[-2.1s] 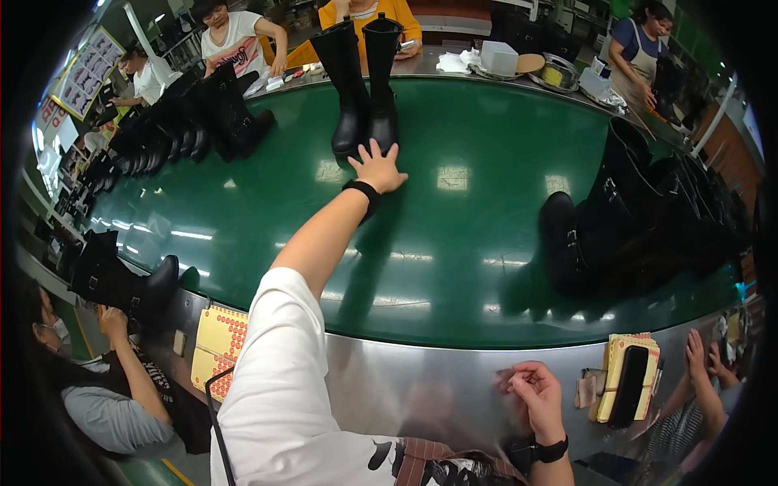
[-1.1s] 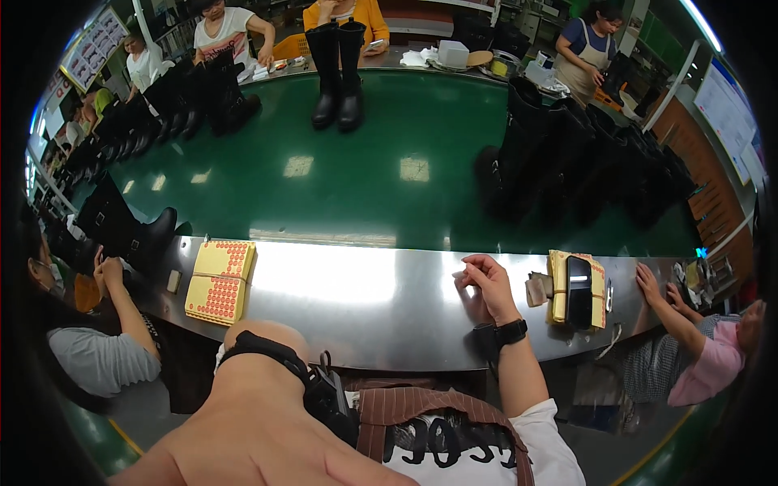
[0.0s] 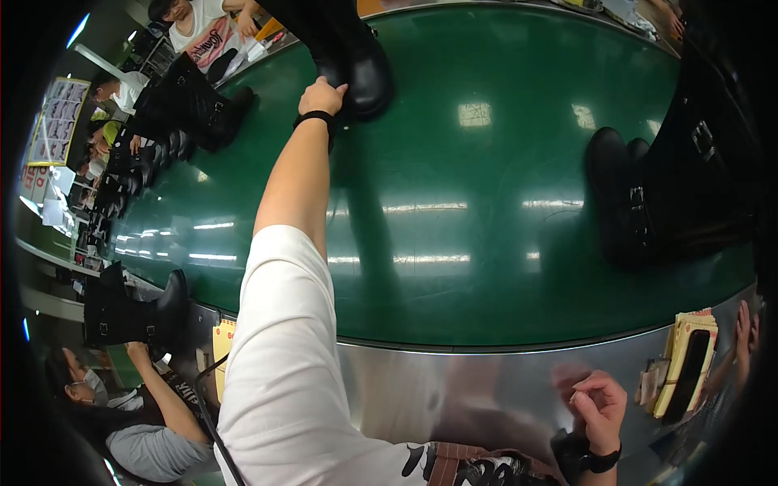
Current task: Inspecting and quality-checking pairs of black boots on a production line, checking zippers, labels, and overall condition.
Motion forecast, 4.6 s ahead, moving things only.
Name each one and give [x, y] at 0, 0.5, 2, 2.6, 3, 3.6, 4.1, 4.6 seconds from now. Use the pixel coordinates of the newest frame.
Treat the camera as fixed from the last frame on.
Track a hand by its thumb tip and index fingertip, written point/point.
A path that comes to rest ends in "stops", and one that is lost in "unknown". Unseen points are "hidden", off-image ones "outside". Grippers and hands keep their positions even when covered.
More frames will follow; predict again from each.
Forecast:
pair of black buckled boots: [681, 164] [681, 164] [681, 164] [662, 170] [263, 137] [164, 351] [135, 388] [135, 388]
tall black zippered boot: hidden hidden hidden [720, 185] [710, 175] [727, 308] outside outside
tall black zippered boot: hidden hidden hidden [739, 209] [736, 190] hidden hidden [657, 482]
right hand: [575, 394]/[577, 388] [574, 394]/[575, 388] [577, 426]/[586, 405] unknown

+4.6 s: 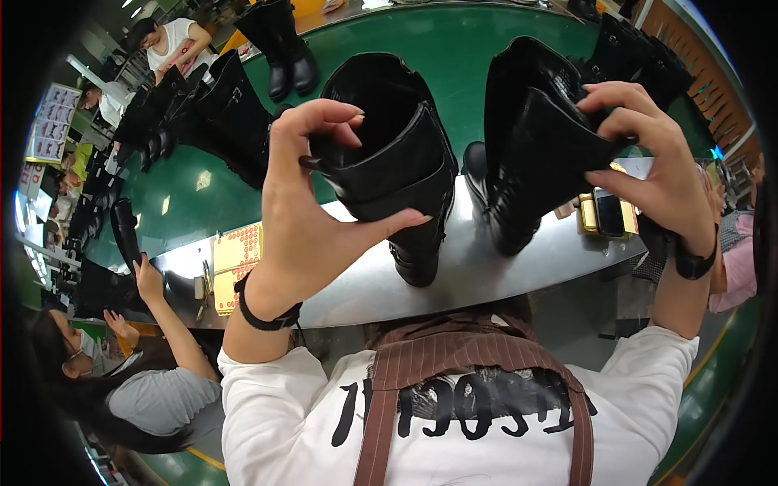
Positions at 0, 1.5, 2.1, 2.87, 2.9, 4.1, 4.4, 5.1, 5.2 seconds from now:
tall black zippered boot: [399, 170] [355, 219] [367, 207] [337, 197] stops
tall black zippered boot: [535, 146] [564, 162] [564, 162] [564, 162] [564, 162] [589, 194] [583, 184] stops
left hand: [423, 218]/[362, 119] [378, 303]/[282, 268] [406, 284]/[397, 268] [398, 272]/[378, 252] [391, 282]/[370, 262] [516, 243]/[495, 191] [513, 259]/[500, 259] [545, 228]/[540, 257] [562, 217]/[557, 251]
right hand: [598, 180]/[602, 141] [456, 259]/[455, 234] [414, 267]/[415, 284] [580, 204]/[625, 140] [585, 202]/[626, 143] [613, 224]/[691, 198] [534, 273]/[551, 232] [526, 262]/[534, 240] [526, 261]/[535, 236]

